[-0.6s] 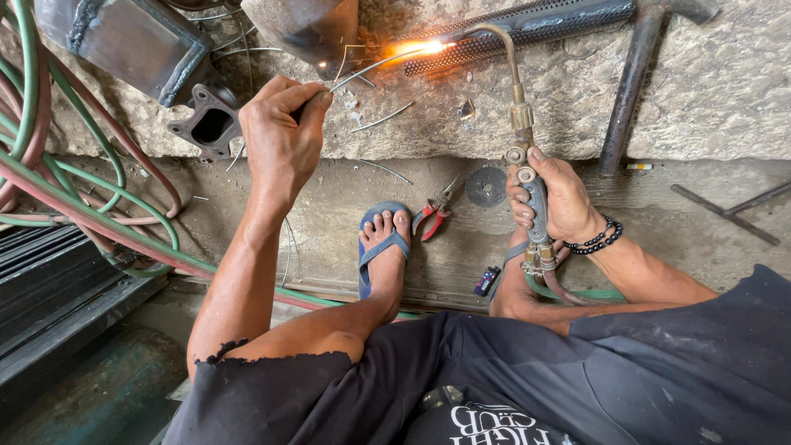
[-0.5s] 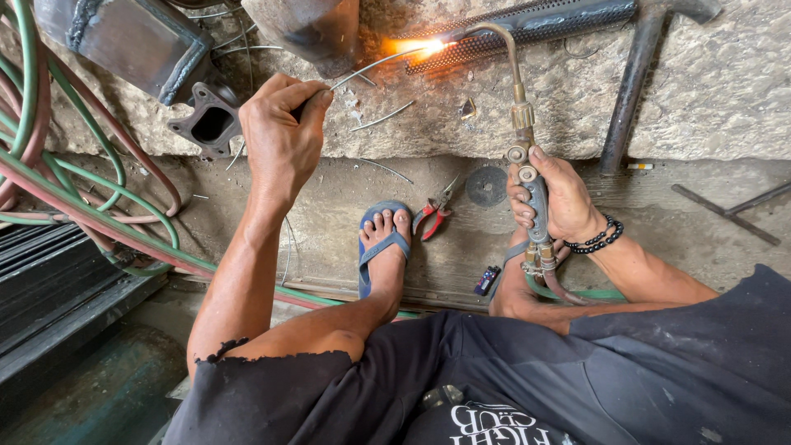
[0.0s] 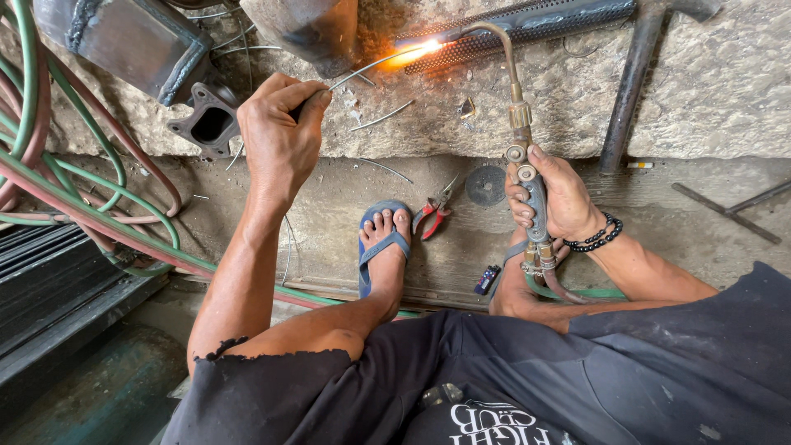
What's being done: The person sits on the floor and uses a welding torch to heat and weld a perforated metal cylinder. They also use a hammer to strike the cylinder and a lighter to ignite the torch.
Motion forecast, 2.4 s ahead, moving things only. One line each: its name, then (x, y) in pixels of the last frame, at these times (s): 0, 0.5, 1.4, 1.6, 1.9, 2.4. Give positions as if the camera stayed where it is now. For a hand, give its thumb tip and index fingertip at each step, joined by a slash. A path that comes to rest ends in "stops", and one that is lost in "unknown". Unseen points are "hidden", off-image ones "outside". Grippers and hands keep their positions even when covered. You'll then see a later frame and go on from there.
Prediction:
gas welding torch: (524, 147) (524, 146) (519, 144) (516, 145) (515, 145) (543, 139)
thin metal filler rod: (363, 69) (362, 67) (356, 69) (356, 69) (355, 69) (362, 46)
left hand: (327, 92)/(332, 90) (325, 89)/(331, 88) (321, 91)/(326, 90) (320, 92)/(325, 90) (319, 92)/(324, 91) (317, 79)/(321, 74)
right hand: (533, 146)/(518, 180) (531, 145)/(518, 178) (526, 145)/(516, 179) (523, 145)/(516, 179) (521, 143)/(514, 178) (551, 143)/(532, 168)

